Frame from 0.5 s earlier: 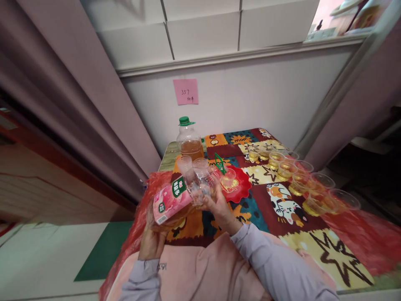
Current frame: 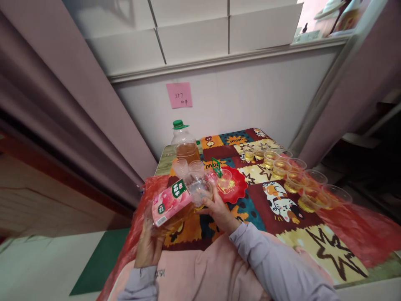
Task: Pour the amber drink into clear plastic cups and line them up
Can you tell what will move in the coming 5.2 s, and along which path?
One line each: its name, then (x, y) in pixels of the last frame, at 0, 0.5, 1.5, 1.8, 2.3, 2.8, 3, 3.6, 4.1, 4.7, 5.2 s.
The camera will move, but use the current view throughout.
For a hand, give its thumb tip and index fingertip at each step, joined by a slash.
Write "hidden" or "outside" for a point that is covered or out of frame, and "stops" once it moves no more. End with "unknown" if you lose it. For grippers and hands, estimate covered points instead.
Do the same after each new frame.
right hand: (201, 198)/(206, 179) (204, 195)/(207, 178) (205, 192)/(206, 179) (206, 191)/(206, 179) (207, 191)/(206, 178) stops

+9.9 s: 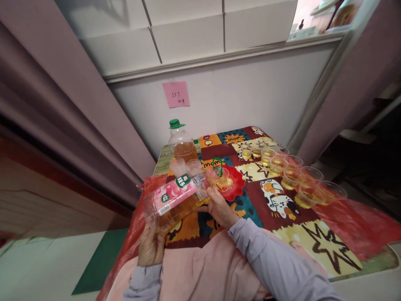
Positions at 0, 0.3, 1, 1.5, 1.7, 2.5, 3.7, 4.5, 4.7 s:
clear bottle with pink label: (181, 194) (181, 194) (182, 198) (180, 200) (176, 200) stops
clear plastic cup: (224, 179) (224, 179) (224, 179) (224, 179) (224, 179) (222, 179) (250, 156) stops
left hand: (157, 215)/(157, 207) (157, 216)/(158, 208) (153, 215)/(151, 204) (158, 222)/(151, 205) (174, 228)/(150, 203) (171, 227)/(150, 206) stops
right hand: (206, 188)/(203, 180) (206, 187)/(203, 180) (200, 198)/(208, 178) (196, 201)/(206, 176) (191, 203)/(203, 176) (219, 178)/(222, 164) (248, 156)/(251, 143) (251, 156)/(256, 147) (250, 157)/(255, 147)

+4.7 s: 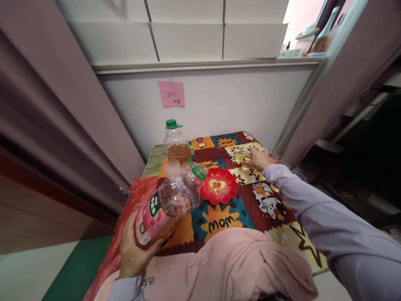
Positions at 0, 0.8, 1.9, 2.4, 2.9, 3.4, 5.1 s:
clear plastic cup: hidden hidden (191, 170) (200, 156) (215, 181) stops
left hand: (160, 233)/(137, 211) (162, 233)/(138, 211) (163, 235)/(139, 212) (162, 234)/(139, 212) (163, 233)/(138, 212) (163, 234)/(138, 212) (124, 233)/(125, 214)
right hand: (243, 161)/(248, 152) (194, 172)/(189, 169) (189, 171)/(190, 174) (202, 160)/(203, 163) (217, 181)/(218, 183) (218, 178)/(217, 169) (187, 209)/(194, 179)

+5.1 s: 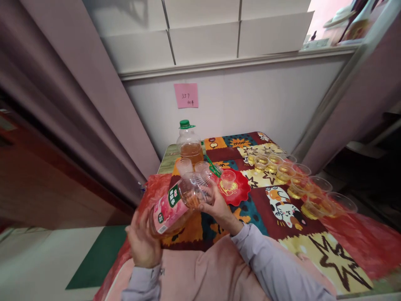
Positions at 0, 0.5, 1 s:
right hand: (196, 207)/(204, 178) (198, 206)/(205, 179) (201, 198)/(206, 178)

